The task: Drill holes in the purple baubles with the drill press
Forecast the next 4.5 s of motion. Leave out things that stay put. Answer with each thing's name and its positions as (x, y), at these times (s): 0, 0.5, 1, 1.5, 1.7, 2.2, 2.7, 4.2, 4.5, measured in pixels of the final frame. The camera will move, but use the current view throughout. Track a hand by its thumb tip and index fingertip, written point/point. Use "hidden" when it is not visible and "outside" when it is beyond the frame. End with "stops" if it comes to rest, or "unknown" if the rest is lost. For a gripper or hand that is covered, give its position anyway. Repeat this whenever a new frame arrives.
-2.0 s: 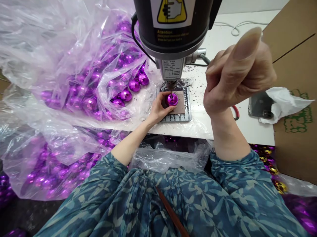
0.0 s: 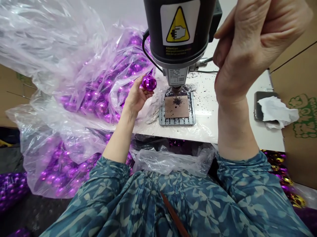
drill press feed lever: (211, 59) (211, 61) (212, 61) (210, 66) (208, 68) (207, 72) (210, 64) (211, 62) (213, 62)
shiny purple bauble: (149, 83) (168, 101) (175, 102) (177, 104) (177, 104) (177, 104) (176, 104) hidden hidden
shiny purple bauble: (144, 91) (144, 91) (144, 91) (144, 91) (144, 91) (144, 91) (144, 91) (172, 104) (174, 104)
left hand: (146, 79)/(149, 79) (168, 101)/(167, 97) (176, 107)/(172, 97) (179, 110)/(175, 98) (179, 110)/(175, 98) (179, 110)/(175, 98) (178, 108)/(173, 98) (172, 108)/(169, 98) (174, 109)/(171, 99)

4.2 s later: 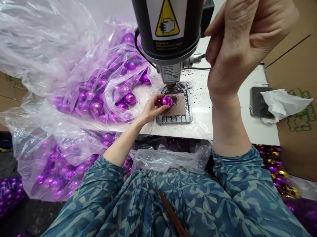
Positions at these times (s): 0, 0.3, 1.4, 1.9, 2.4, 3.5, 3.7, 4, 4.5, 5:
drill press feed lever: (203, 56) (204, 56) (201, 64) (200, 70) (200, 56) (201, 57) (203, 56) (204, 56) (201, 61) (200, 67)
shiny purple bauble: (167, 101) (171, 102) (173, 101) (172, 102) (173, 132) hidden hidden hidden hidden hidden
shiny purple bauble: (130, 99) (130, 99) (130, 99) (130, 99) (130, 99) (164, 102) (168, 101) (172, 100) stops
left hand: (169, 106)/(165, 96) (171, 107)/(168, 97) (177, 108)/(171, 97) (177, 108)/(171, 97) (183, 137)/(177, 126) (167, 101)/(159, 99) (169, 103)/(162, 98) (175, 105)/(167, 97) (175, 109)/(170, 97) (176, 108)/(170, 97)

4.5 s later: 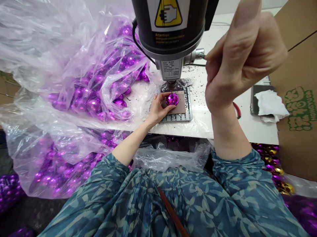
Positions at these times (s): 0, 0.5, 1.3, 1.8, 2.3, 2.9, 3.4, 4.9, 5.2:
drill press feed lever: (205, 57) (203, 63) (204, 51) (201, 48) (205, 47) (204, 51) (207, 52) (202, 61) (203, 63)
shiny purple bauble: (173, 100) (173, 100) (167, 105) hidden hidden hidden hidden hidden hidden
shiny purple bauble: hidden hidden hidden (143, 77) (145, 77) (162, 94) (170, 96) (173, 100) (173, 100)
left hand: (175, 107)/(169, 95) (175, 106)/(169, 95) (174, 109)/(166, 102) (147, 90)/(147, 87) (147, 76)/(144, 70) (162, 96)/(158, 88) (171, 102)/(165, 92) (175, 107)/(169, 95) (175, 106)/(169, 96)
right hand: (242, 17)/(204, 17) (221, 62)/(196, 71) unknown

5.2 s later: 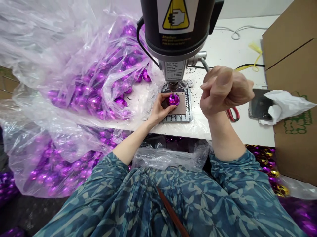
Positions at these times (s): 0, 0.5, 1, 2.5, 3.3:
drill press feed lever: (206, 65) (210, 52) (209, 47) hidden (211, 53)
shiny purple bauble: (174, 101) (173, 99) (173, 147) hidden hidden
shiny purple bauble: (147, 76) (147, 76) (147, 76) (165, 98) (174, 100)
left hand: (176, 107)/(170, 96) (176, 104)/(168, 96) (173, 152)/(179, 148) (164, 97)/(161, 93) (176, 107)/(171, 94)

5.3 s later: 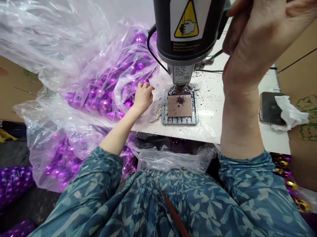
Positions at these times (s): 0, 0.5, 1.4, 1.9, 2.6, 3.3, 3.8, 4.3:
drill press feed lever: (218, 54) (222, 55) (222, 57) (222, 59) (215, 68) (216, 70) (216, 62) (217, 54)
shiny purple bauble: (145, 84) (157, 86) (177, 101) (181, 103) (181, 103) (181, 103) (180, 137) hidden
left hand: (155, 93)/(156, 92) (151, 77)/(158, 82) (180, 105)/(173, 95) (182, 110)/(178, 97) (183, 111)/(177, 98) (183, 110)/(178, 98) (184, 146)/(188, 137) (143, 94)/(140, 90)

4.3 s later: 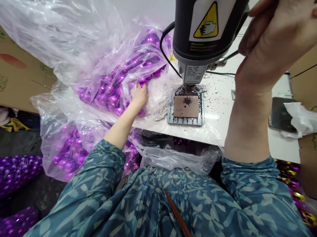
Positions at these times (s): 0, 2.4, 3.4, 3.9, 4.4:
drill press feed lever: (232, 55) (229, 65) (233, 58) hidden hidden
shiny purple bauble: (142, 86) (187, 104) (185, 103) (183, 148) hidden
shiny purple bauble: (138, 101) (138, 101) (138, 101) (138, 101) (143, 93)
left hand: (150, 93)/(147, 88) (189, 110)/(185, 98) (188, 110)/(182, 100) (174, 132)/(178, 126) (148, 97)/(147, 90)
right hand: outside/(254, 23) (274, 26)/(226, 40) unknown

